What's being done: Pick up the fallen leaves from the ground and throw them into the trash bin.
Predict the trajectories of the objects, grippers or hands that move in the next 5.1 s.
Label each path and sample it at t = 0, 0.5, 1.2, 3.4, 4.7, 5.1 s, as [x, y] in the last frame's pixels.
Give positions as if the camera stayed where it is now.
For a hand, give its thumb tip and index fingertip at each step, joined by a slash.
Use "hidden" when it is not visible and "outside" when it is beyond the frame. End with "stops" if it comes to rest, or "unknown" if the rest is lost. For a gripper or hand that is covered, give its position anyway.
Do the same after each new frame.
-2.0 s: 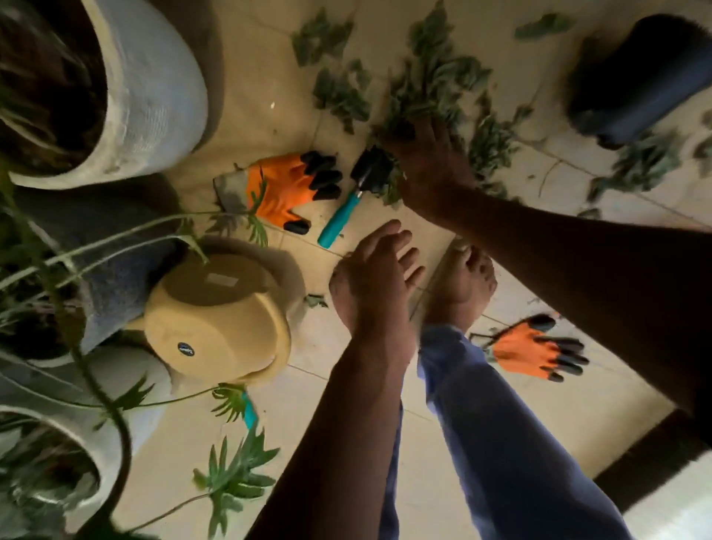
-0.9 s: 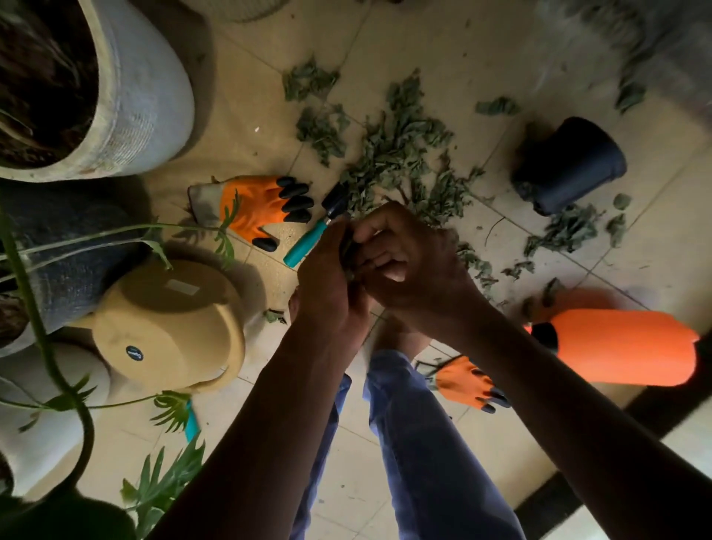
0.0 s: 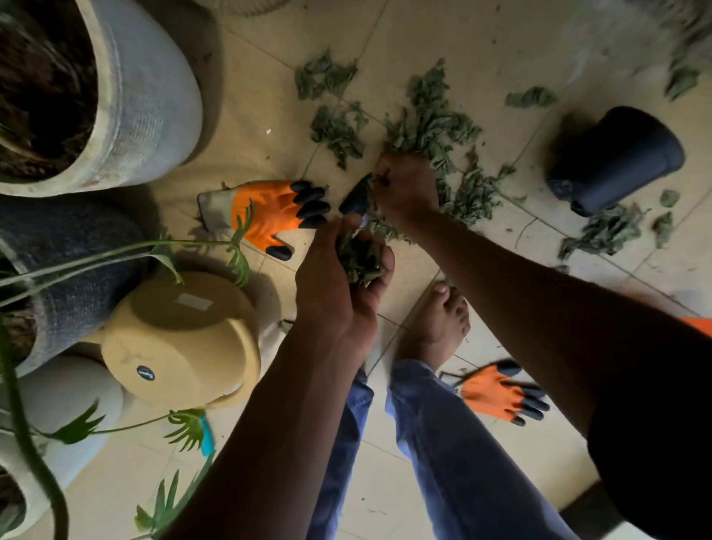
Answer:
bunch of dry green leaves: [360, 258] [373, 277] [330, 285] [328, 277] [355, 311] [345, 302]
left hand: [361, 222]/[365, 221] [362, 226]/[381, 224] [331, 236]/[331, 259] [323, 230]/[337, 249] [361, 252]/[373, 272] [351, 253]/[355, 274]
right hand: [384, 181]/[379, 181] [362, 252]/[369, 241] [375, 241]/[363, 213] [388, 212]/[373, 197] [372, 309]/[358, 301] [363, 322]/[357, 313]

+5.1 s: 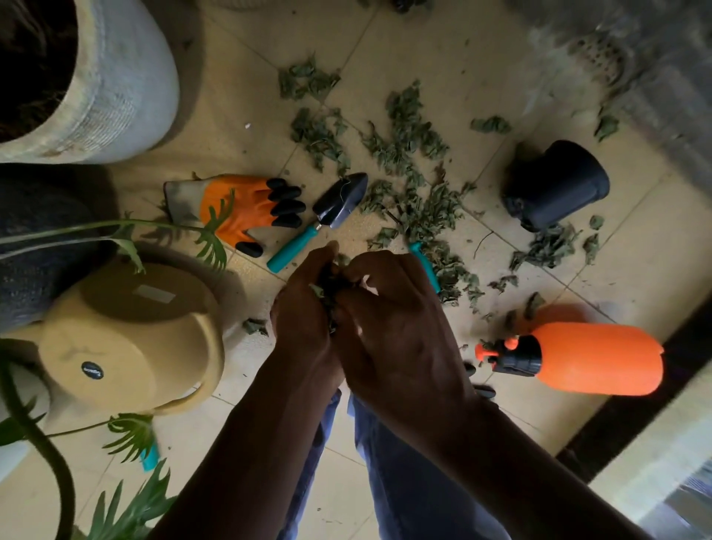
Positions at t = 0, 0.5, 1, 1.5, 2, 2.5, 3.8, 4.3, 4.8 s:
bunch of dry green leaves: [329, 292] [330, 298] [322, 294] [307, 284] [302, 286] [323, 287] [336, 260] [341, 263] [349, 269]
left hand: [335, 246]/[339, 266] [332, 252]/[336, 258] [321, 248]/[325, 254] [303, 239]/[309, 243] [297, 240]/[302, 249] [318, 250]/[343, 242] [331, 210]/[335, 220] [340, 213]/[343, 229] [350, 226]/[353, 235]
right hand: [349, 309]/[341, 303] [380, 219]/[375, 188] [380, 168]/[370, 166] [340, 191]/[312, 130] [331, 159]/[319, 150] [334, 262]/[322, 235] [380, 172]/[392, 105] [402, 165]/[389, 149] [379, 179]/[382, 165]

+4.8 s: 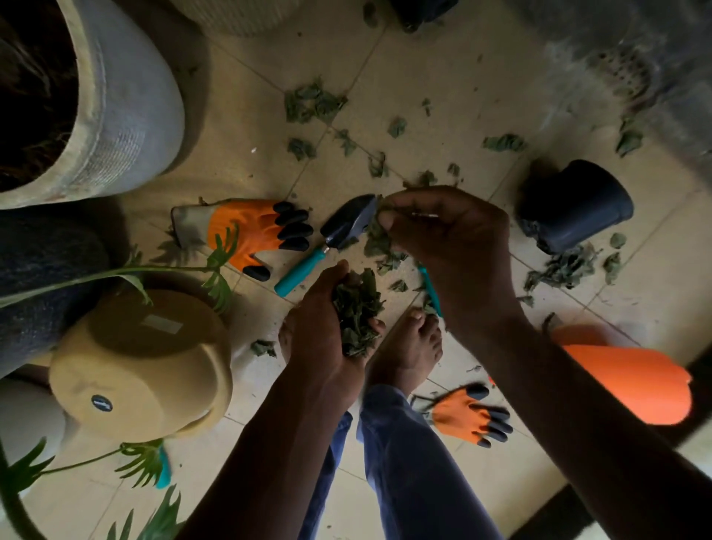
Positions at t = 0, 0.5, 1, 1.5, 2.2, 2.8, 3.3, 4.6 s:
bunch of dry green leaves: [357, 311] [345, 285] [357, 307] [375, 318] [400, 333] [434, 332] [428, 339] [445, 342]
left hand: [358, 264]/[360, 275] [336, 249]/[365, 272] [350, 262]/[361, 274] [371, 270]/[378, 285] [398, 286]/[407, 305] [413, 298]/[458, 311] [407, 297]/[452, 321] [456, 300]/[459, 309]
right hand: [388, 220]/[391, 204] [345, 307]/[336, 300] [428, 231]/[418, 197] [448, 248]/[431, 207] [455, 258]/[449, 241] [478, 312]/[489, 280] [472, 322]/[472, 300] [471, 332]/[456, 285]

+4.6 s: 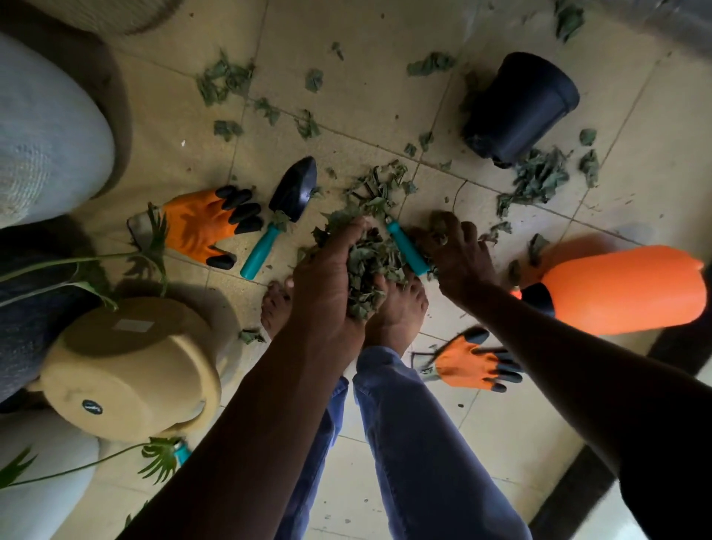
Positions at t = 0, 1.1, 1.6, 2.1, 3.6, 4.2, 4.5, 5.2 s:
bunch of dry green leaves: [369, 271] [325, 293] outside outside [274, 526] [250, 537] [283, 443] [289, 420]
left hand: [370, 224]/[374, 232] [302, 235]/[341, 230] outside/[33, 213] outside [241, 520]/[259, 503] [214, 517]/[234, 506] [266, 423]/[272, 427] [274, 405]/[277, 409]
right hand: [448, 273]/[419, 228] [340, 264]/[305, 240] unknown

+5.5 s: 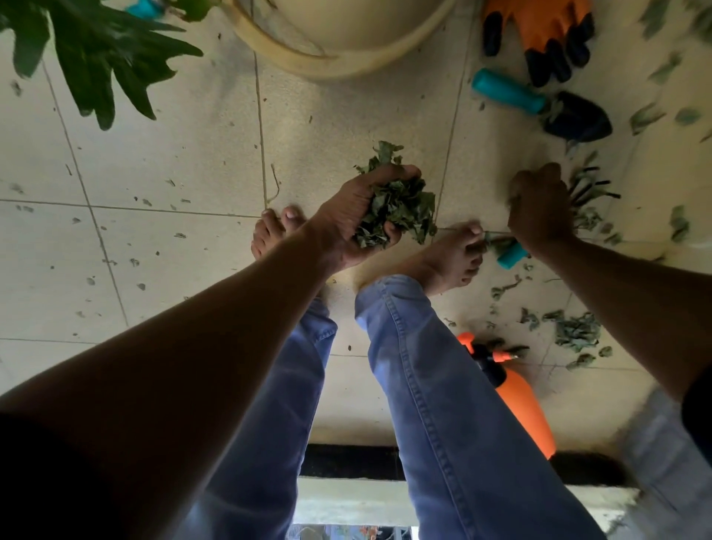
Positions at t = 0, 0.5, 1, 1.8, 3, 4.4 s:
bunch of dry green leaves: [395, 203] [363, 214] hidden hidden hidden hidden
left hand: [413, 179]/[417, 186] [384, 177]/[387, 187] unknown
right hand: [524, 210]/[524, 193] [463, 160]/[467, 140] unknown

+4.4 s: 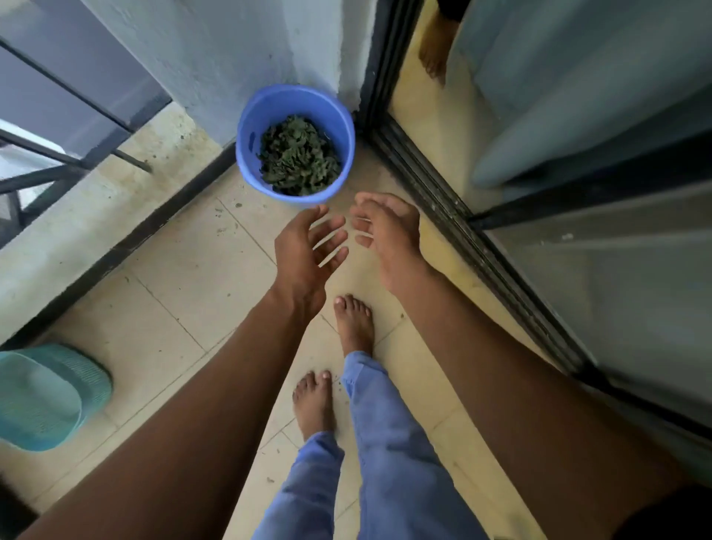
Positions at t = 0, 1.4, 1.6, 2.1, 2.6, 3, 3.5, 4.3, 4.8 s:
small clump of green leaf scraps: hidden outside outside outside [426, 511] outside outside outside outside
left hand: [321, 212]/[333, 210] outside outside [443, 533]/outside [442, 512]/[442, 529] outside outside outside outside
right hand: [361, 208]/[354, 200] outside outside outside outside/[468, 535] outside outside outside outside

